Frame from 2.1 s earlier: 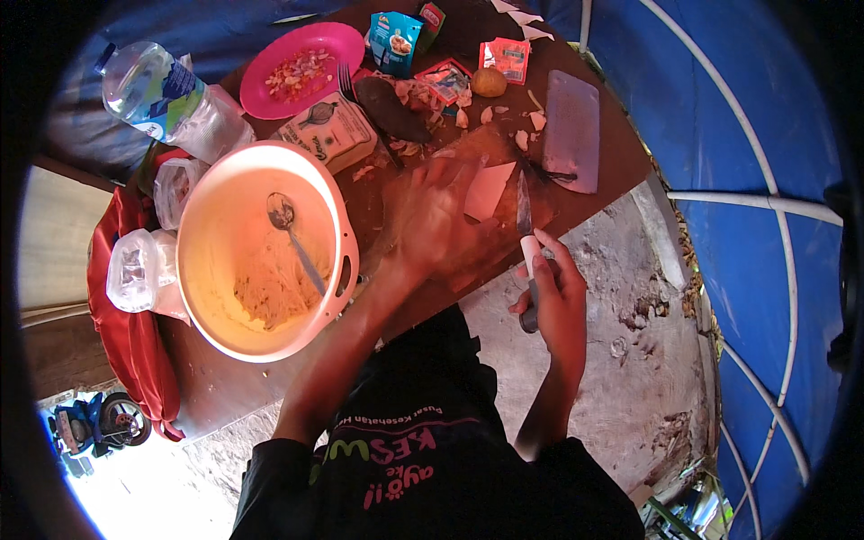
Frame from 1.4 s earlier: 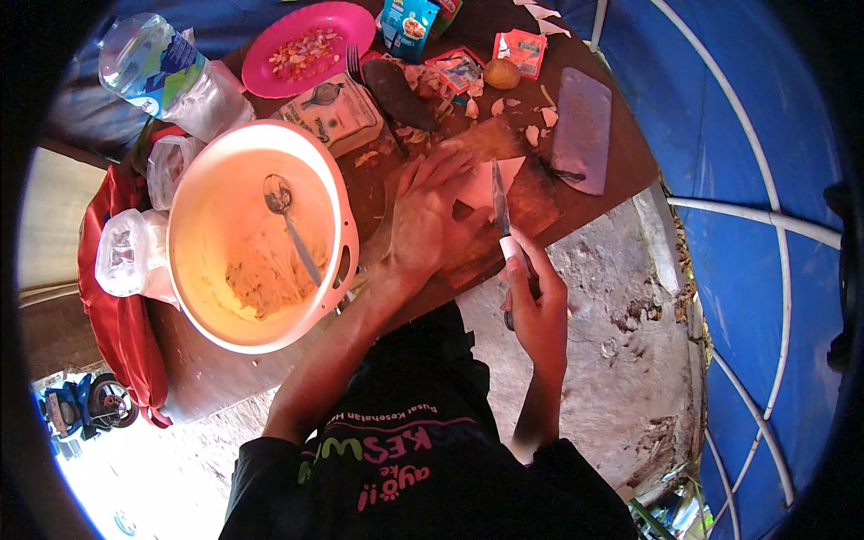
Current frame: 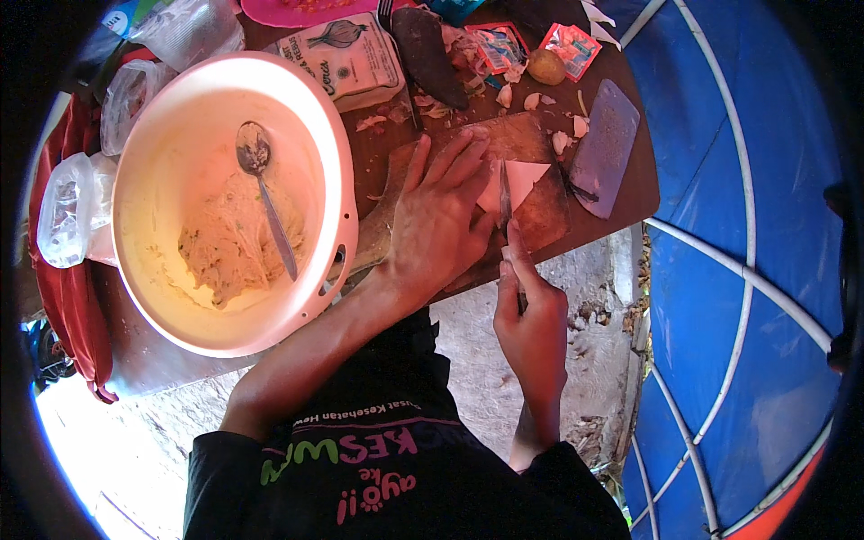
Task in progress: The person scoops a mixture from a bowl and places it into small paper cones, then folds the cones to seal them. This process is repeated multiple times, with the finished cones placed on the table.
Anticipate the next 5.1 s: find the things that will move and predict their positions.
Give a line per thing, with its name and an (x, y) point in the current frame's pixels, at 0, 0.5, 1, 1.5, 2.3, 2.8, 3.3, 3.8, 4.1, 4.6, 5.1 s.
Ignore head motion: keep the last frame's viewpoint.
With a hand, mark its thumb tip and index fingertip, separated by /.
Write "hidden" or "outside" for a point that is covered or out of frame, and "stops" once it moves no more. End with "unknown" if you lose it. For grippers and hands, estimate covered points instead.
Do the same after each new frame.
kitchen knife with white and grey handle: (508, 236) (515, 234) (515, 223) (509, 227) (505, 230) (505, 227) (504, 212) (532, 221) (556, 173) (537, 146) (512, 158)
triangular dough wrapper: (505, 188) (505, 188) (505, 188) (505, 188) (505, 188) (505, 188) (505, 188) (505, 188) (505, 188) (503, 169) (489, 178)
left hand: (488, 214)/(491, 161) (489, 217)/(490, 162) (489, 212)/(491, 157) (490, 206)/(490, 156) (485, 190)/(489, 150) (488, 189)/(491, 146) (487, 191)/(489, 146) (487, 201)/(487, 138) (475, 211)/(487, 149) (471, 200)/(478, 157) (464, 193)/(475, 152)
right hand: (507, 269)/(516, 221) (521, 265)/(519, 220) (523, 246)/(521, 206) (513, 248)/(515, 210) (505, 259)/(510, 213) (504, 250)/(512, 206) (506, 237)/(507, 191) (536, 243)/(542, 219) (548, 204)/(564, 181) (513, 200)/(531, 186) (497, 208)/(511, 206)

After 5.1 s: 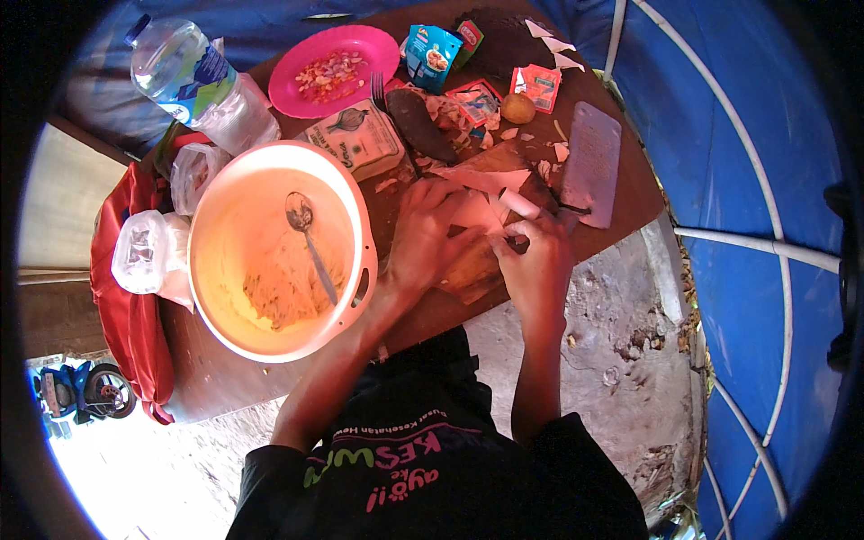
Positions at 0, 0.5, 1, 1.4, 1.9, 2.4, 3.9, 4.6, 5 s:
kitchen knife with white and grey handle: (501, 193) (502, 188) (502, 188) (526, 185) (283, 257) (281, 268) (301, 273) (291, 285) (296, 279)
triangular dough wrapper: (483, 212) (473, 215) (416, 345) (165, 281) (189, 276) (186, 277) (214, 260) stops
left hand: (472, 231)/(471, 195) (494, 235)/(473, 181) (443, 348)/(436, 331) (171, 287)/(178, 271) (186, 275)/(202, 245) (187, 270)/(199, 242) (224, 263)/(235, 231) (238, 261)/(248, 227) (229, 265)/(250, 236)
right hand: (500, 237)/(511, 234) (513, 237)/(518, 232) (528, 183)/(532, 170) (539, 199)/(538, 181) (295, 246)/(295, 228) (288, 268)/(294, 255) (316, 296)/(308, 249) (319, 304)/(289, 263) (336, 323)/(295, 278)

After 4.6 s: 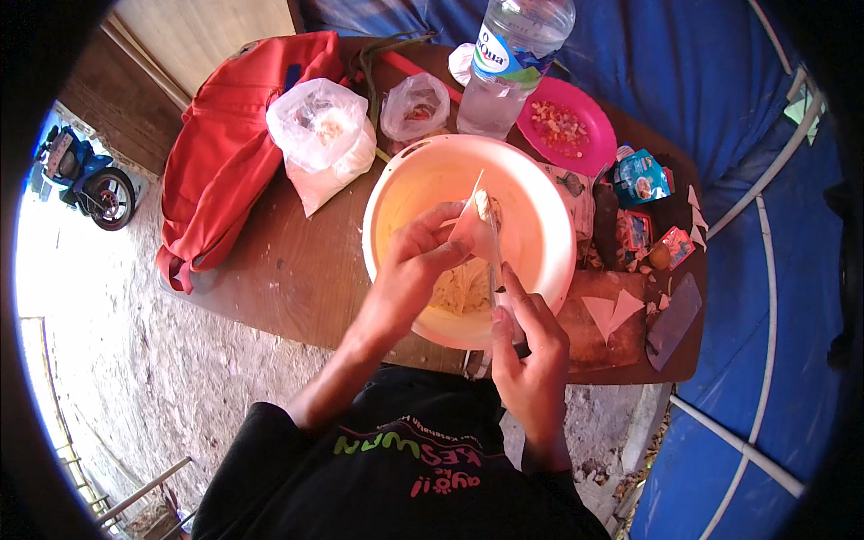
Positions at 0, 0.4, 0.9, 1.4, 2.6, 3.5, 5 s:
kitchen knife with white and grey handle: (498, 286) (503, 284) (524, 302) (542, 270) (527, 294) (550, 246) (533, 278)
triangular dough wrapper: (474, 225) (477, 223) (475, 214) (438, 219) (401, 211) (438, 265) (407, 209)
left hand: (467, 231)/(481, 208) (459, 229)/(479, 216) (451, 223)/(476, 205) (409, 215)/(435, 198) (379, 220)/(396, 189) (407, 262)/(442, 232) (383, 218)/(390, 182)
right hand: (504, 315)/(507, 268) (501, 336)/(506, 284) (528, 351)/(523, 299) (552, 291)/(557, 249) (551, 300)/(532, 283) (565, 268)/(559, 237) (553, 294)/(539, 272)

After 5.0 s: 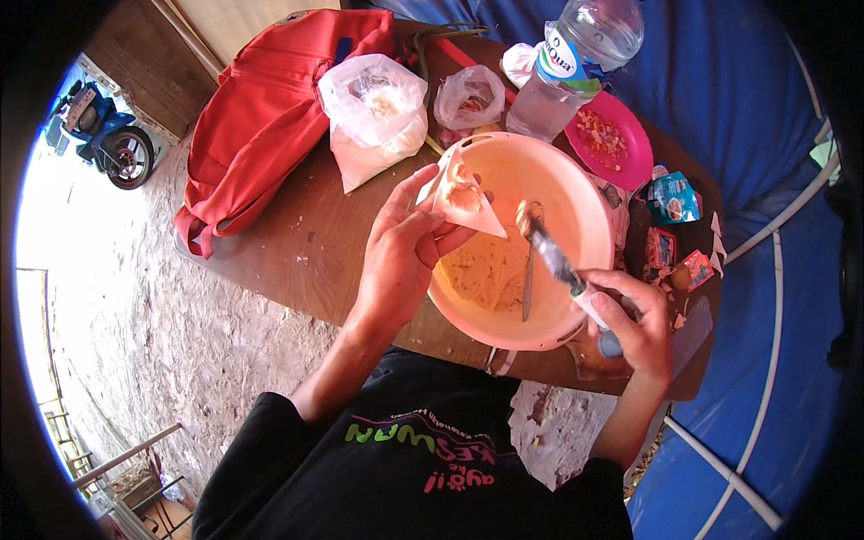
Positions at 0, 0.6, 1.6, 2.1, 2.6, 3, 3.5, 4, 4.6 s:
kitchen knife with white and grey handle: (574, 282) (569, 277) (573, 303) (571, 305) (655, 334) (595, 308) (597, 300) (611, 325) (611, 325)
triangular dough wrapper: (459, 197) (481, 201) (504, 212) (508, 213) (468, 190) (505, 218) (545, 240) (578, 312) (585, 309)
left hand: (437, 203)/(443, 168) (463, 209)/(462, 165) (484, 230)/(484, 185) (487, 230)/(501, 190) (457, 210)/(468, 164) (494, 229)/(501, 193) (524, 240)/(542, 217) (567, 295)/(589, 287) (562, 327)/(581, 292)
right hand: (592, 300)/(579, 277) (572, 301)/(578, 272) (570, 322)/(583, 298) (565, 327)/(578, 304) (646, 352)/(659, 333) (583, 333)/(599, 317) (579, 312)/(600, 300) (561, 338)/(602, 283) (561, 325)/(584, 293)

